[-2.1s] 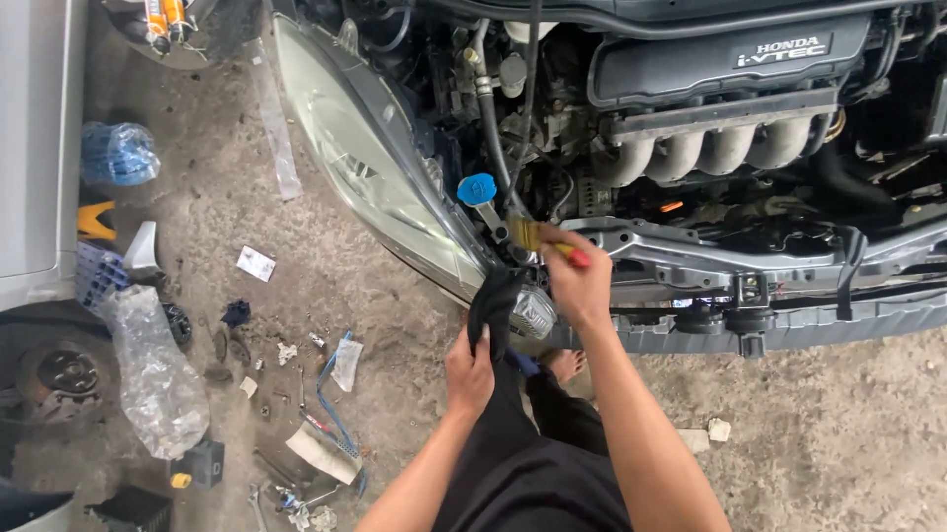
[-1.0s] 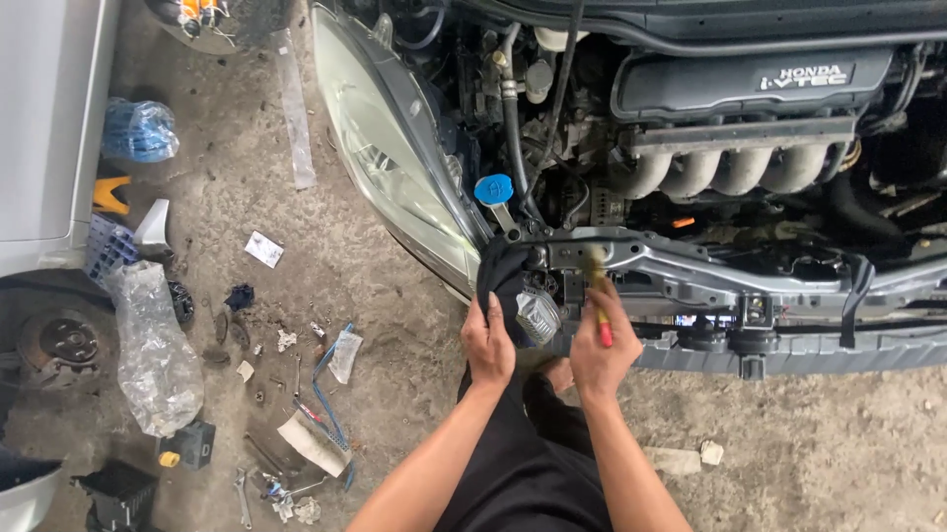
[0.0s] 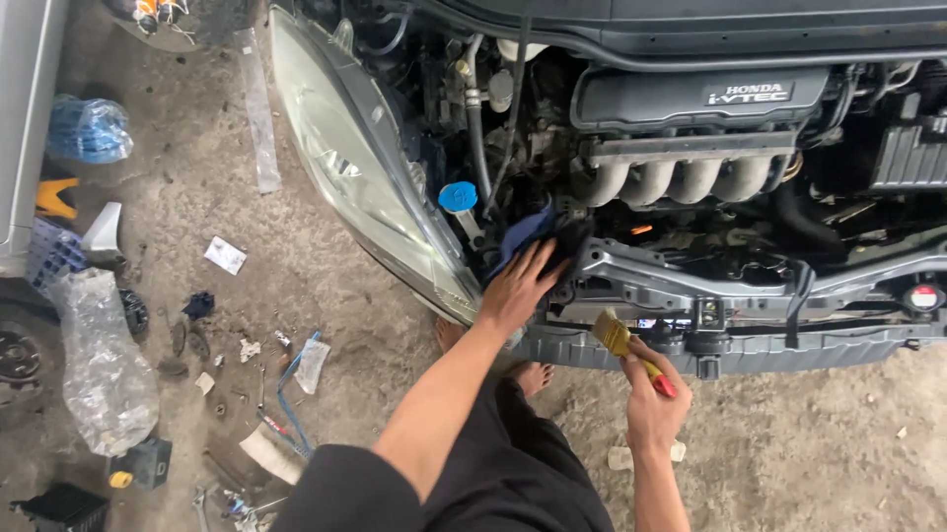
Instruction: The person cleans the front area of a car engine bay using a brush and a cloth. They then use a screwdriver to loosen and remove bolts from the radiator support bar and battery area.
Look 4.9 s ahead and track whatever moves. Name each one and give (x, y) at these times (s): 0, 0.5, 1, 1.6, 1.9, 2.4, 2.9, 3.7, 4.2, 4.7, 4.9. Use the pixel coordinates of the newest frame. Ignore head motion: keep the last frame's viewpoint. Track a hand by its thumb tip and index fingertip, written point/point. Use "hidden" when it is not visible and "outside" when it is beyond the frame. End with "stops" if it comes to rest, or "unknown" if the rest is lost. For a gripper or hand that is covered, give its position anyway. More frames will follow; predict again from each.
paintbrush with yellow and red handle: (633, 352) (652, 368) (651, 365) (642, 347) (624, 312) (770, 264) outside stops
dark blue and black cloth: (542, 241) (558, 246) (574, 244) (568, 243) (574, 257) (712, 232) outside outside outside outside outside
green-handled screwdriver: hidden hidden hidden hidden hidden hidden outside outside outside outside (935, 139)
left hand: (536, 282)/(570, 260) (545, 283)/(589, 262) (552, 274)/(595, 258) (547, 274)/(573, 258) (563, 278)/(581, 255) (711, 246)/(770, 216) outside outside outside (827, 116)/(888, 102) (829, 127)/(871, 106)
right hand: (628, 359)/(627, 344) (649, 371)/(649, 357) (650, 368)/(649, 354) (641, 352)/(642, 337) (636, 298)/(639, 300) (768, 230)/(764, 225) outside outside outside outside/(941, 172) (932, 154)/(915, 175)

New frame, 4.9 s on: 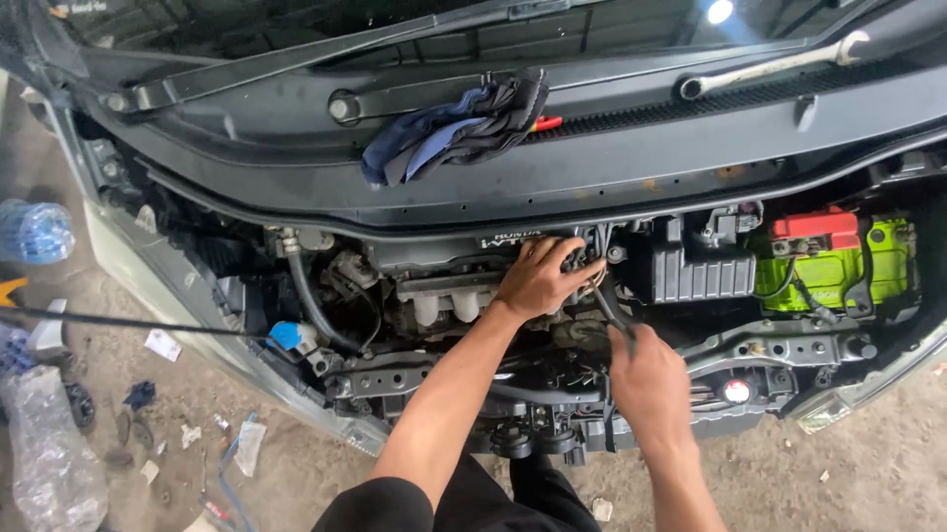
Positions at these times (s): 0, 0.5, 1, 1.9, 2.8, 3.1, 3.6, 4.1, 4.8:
green-handled screwdriver: (616, 315) (600, 293) (643, 295) (648, 261) (628, 267) (636, 270) (634, 267) (628, 273) (641, 271)
left hand: (580, 272)/(602, 260) (583, 268)/(594, 252) (612, 252)/(626, 239) (607, 249)/(614, 235) (608, 246)/(613, 232) (611, 249)/(611, 232) (607, 246)/(606, 234) (611, 247)/(604, 236) (619, 250)/(629, 225)
right hand: (614, 329)/(624, 335) (592, 305)/(608, 302) (639, 317)/(655, 310) (640, 253)/(653, 265) (598, 286)/(647, 260) (605, 281)/(656, 262) (621, 263)/(636, 279) (619, 283)/(634, 264) (633, 294)/(657, 268)

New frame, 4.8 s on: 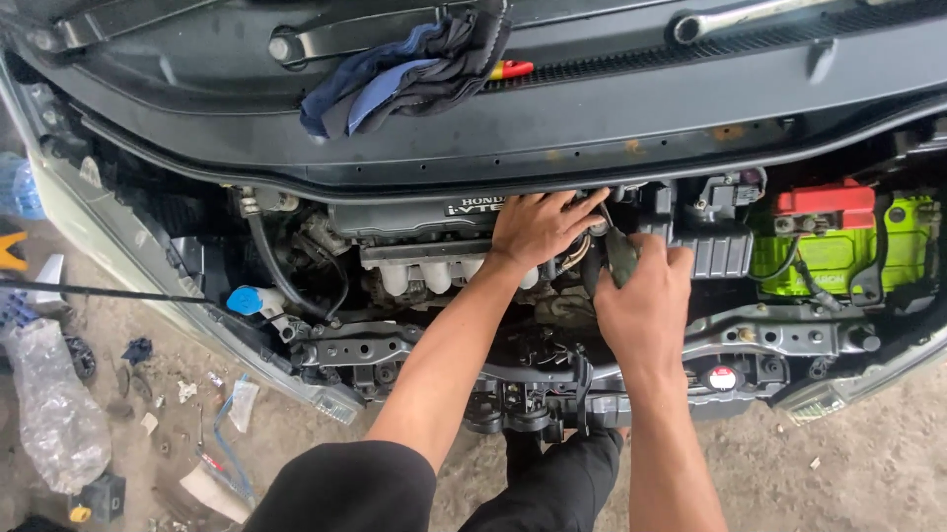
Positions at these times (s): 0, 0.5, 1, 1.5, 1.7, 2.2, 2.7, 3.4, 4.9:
green-handled screwdriver: (617, 245) (614, 238) (612, 243) (616, 239) (613, 241) (640, 278) (667, 257) (665, 247) (711, 284)
left hand: (598, 221)/(611, 193) (594, 216)/(599, 196) (589, 216)/(604, 196) (588, 216)/(604, 194) (590, 217)/(606, 195) (603, 221)/(616, 197) (624, 204)/(643, 186) (621, 200)/(636, 189) (681, 216)/(693, 205)
right hand: (607, 271)/(638, 242) (622, 236)/(635, 243) (593, 251)/(633, 240) (607, 246)/(635, 237) (592, 259)/(636, 234) (637, 295)/(653, 284) (667, 263)/(675, 256) (660, 260)/(686, 259) (714, 298)/(718, 289)

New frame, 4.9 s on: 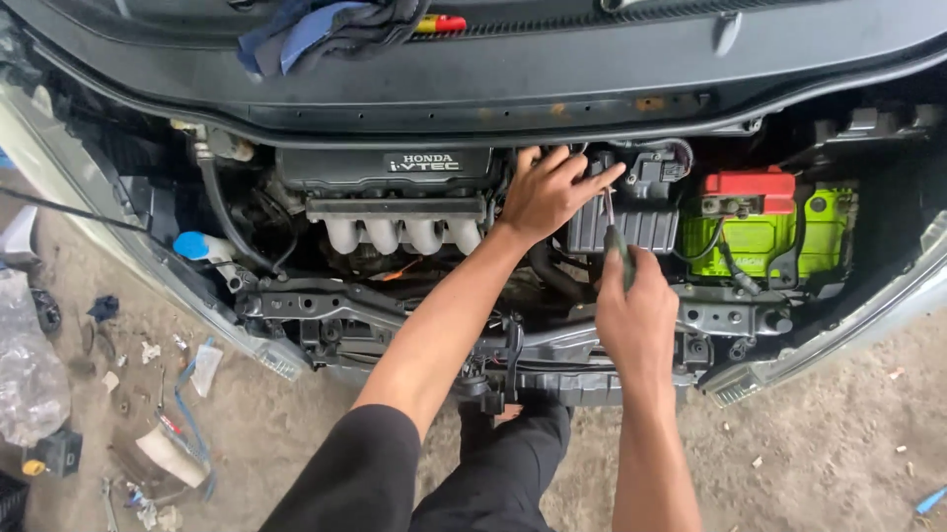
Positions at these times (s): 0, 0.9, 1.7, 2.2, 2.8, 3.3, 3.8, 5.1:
green-handled screwdriver: (616, 241) (612, 201) (614, 196) (619, 197) (568, 275) (550, 265) (549, 264) (553, 164)
left hand: (604, 183)/(613, 171) (582, 162)/(593, 149) (571, 162)/(588, 152) (572, 162)/(590, 154) (555, 226)/(554, 215) (535, 225)/(539, 212) (533, 224)/(533, 213) (545, 188)/(557, 177)
right hand: (613, 252)/(625, 250) (600, 211)/(634, 199) (607, 193)/(626, 200) (615, 189)/(632, 196) (563, 299)/(585, 271) (548, 280)/(569, 259) (545, 280)/(567, 259) (549, 154)/(573, 135)

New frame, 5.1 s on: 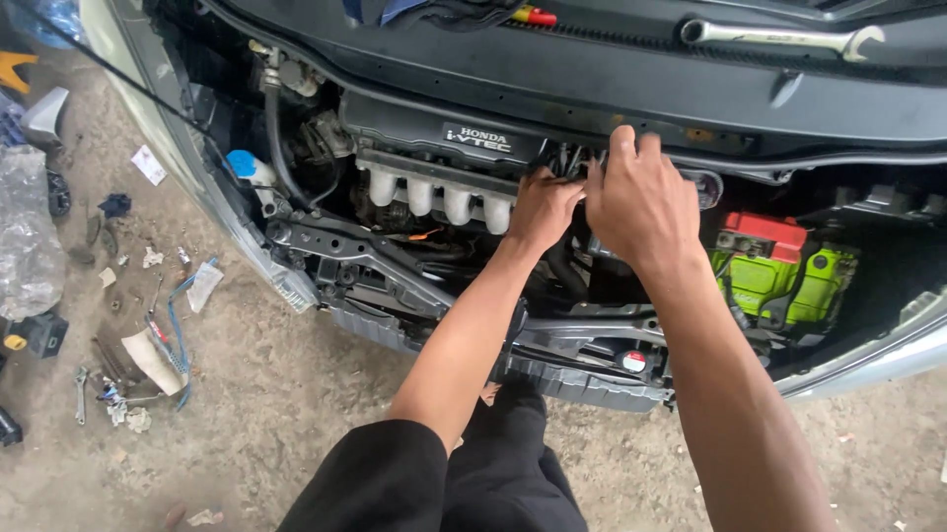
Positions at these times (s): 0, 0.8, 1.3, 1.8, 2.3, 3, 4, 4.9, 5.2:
green-handled screwdriver: (598, 171) (598, 167) (598, 165) (608, 171) (611, 251) (721, 235) (733, 220) (739, 237) (743, 225)
left hand: (577, 191)/(590, 184) (571, 194)/(570, 209) (576, 193)/(572, 202) (575, 196)/(583, 187) (580, 219)/(593, 212) (675, 206)/(675, 192) (667, 213)/(673, 207) (690, 202)/(692, 196) (686, 197)/(693, 189)
right hand: (597, 162)/(622, 151) (589, 188)/(611, 166) (585, 167)/(619, 156) (606, 168)/(622, 149) (608, 264)/(626, 248) (714, 243)/(738, 228) (720, 214)/(744, 218) (731, 252)/(753, 236) (730, 229)/(760, 218)

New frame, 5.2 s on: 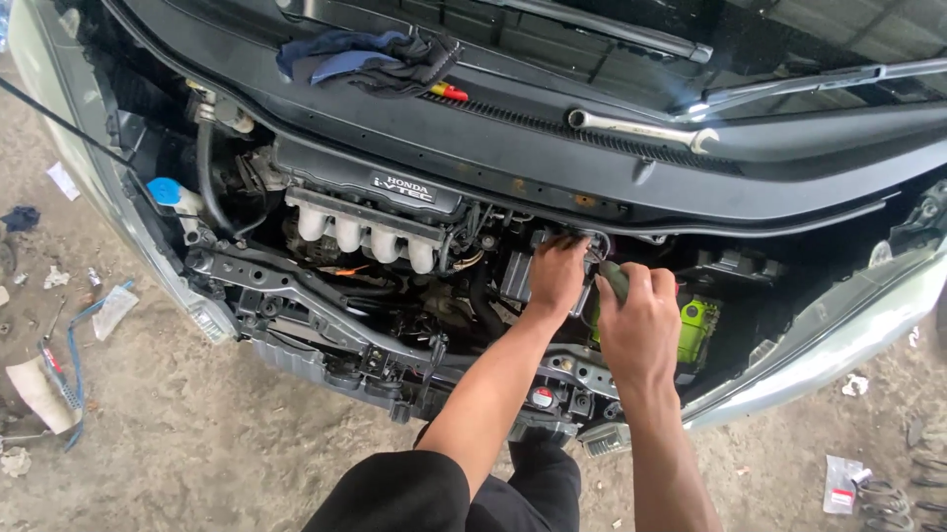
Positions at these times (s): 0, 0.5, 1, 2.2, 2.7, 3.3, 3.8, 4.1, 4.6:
green-handled screwdriver: (611, 275) (621, 258) (623, 263) (671, 268) (669, 263) (664, 234) (653, 237) (659, 236) (669, 236)
left hand: (583, 248)/(589, 241) (589, 248)/(599, 238) (585, 249)/(595, 234) (635, 244)/(630, 234) (635, 242)/(631, 233) (635, 243)/(630, 256) (621, 247)/(617, 254) (633, 239)/(623, 248) (635, 239)/(629, 256)
right hand: (601, 278)/(624, 270) (606, 248)/(640, 257) (610, 261)/(635, 256) (668, 278)/(681, 265) (666, 273)/(680, 260) (654, 229)/(686, 238) (637, 232)/(667, 238) (638, 238)/(665, 236) (654, 232)/(687, 241)

